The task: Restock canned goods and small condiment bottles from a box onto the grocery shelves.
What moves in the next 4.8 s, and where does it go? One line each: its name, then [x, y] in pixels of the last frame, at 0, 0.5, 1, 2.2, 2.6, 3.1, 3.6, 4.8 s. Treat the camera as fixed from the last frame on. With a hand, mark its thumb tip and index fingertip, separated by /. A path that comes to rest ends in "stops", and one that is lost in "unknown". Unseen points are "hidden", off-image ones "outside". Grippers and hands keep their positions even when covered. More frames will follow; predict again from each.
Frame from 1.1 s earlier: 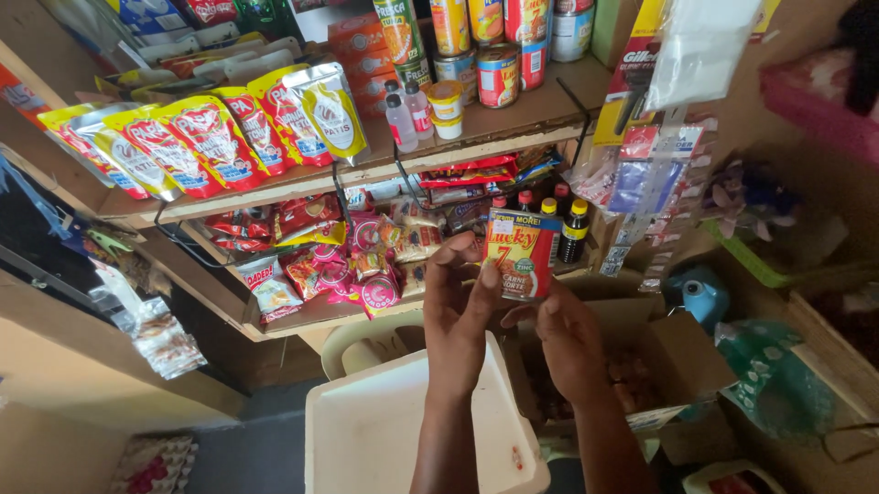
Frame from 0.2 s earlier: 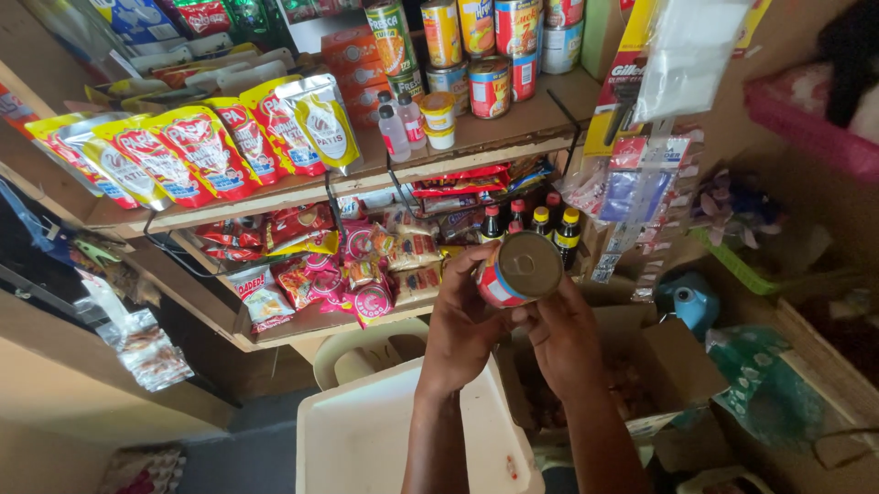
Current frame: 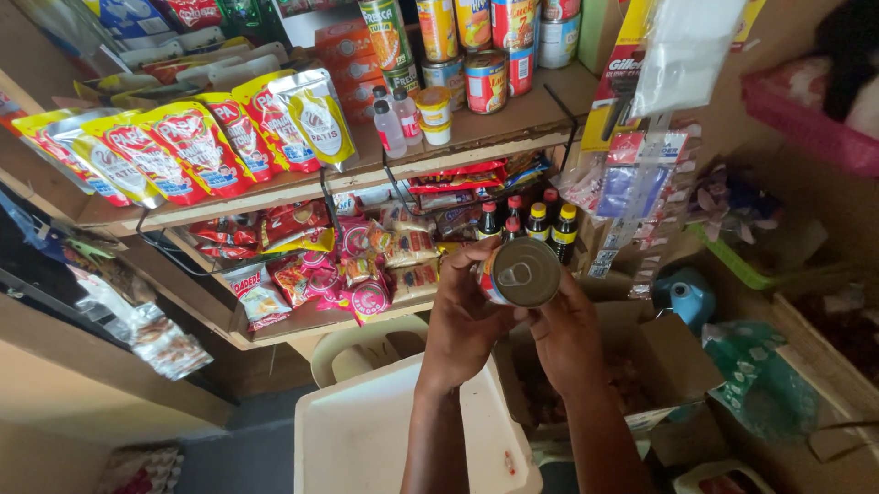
red Lucky 7 can: [521, 274] [520, 275] [511, 256] [497, 265] [482, 238] [494, 20] [477, 27] [477, 32]
left hand: [526, 313]/[491, 251] [527, 311]/[490, 254] [527, 300]/[491, 232] [519, 290]/[486, 245] [517, 255]/[474, 221] [527, 31]/[472, 23] [508, 39]/[450, 11] [501, 58]/[453, 30]
right hand: [542, 288]/[535, 262] [540, 287]/[534, 260] [552, 272]/[526, 258] [540, 288]/[519, 271] [518, 276]/[521, 232] [507, 98]/[529, 34] [490, 68]/[503, 20] [530, 60]/[549, 19]

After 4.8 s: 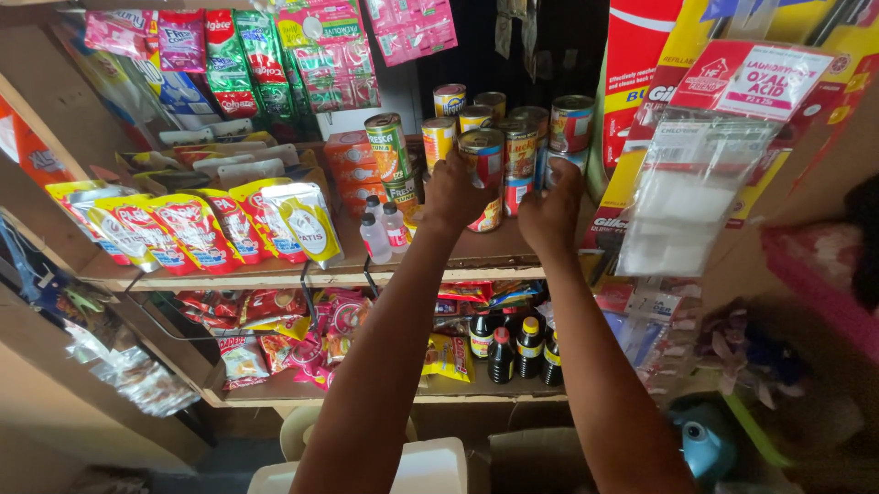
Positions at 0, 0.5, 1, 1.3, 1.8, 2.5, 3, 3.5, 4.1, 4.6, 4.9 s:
left hand: [501, 186]/[459, 153] [500, 190]/[457, 154] [430, 175]/[415, 162] [387, 237]/[369, 218] [402, 253]/[351, 224] [406, 242]/[361, 201] [398, 264]/[343, 232] [352, 417]/[360, 402] outside outside outside
right hand: [530, 192]/[550, 159] [512, 191]/[540, 158] [495, 196]/[521, 168] [453, 232]/[468, 220] [410, 250]/[427, 218] [407, 245]/[428, 220] [433, 249]/[457, 218] [437, 438]/[425, 449] outside outside outside

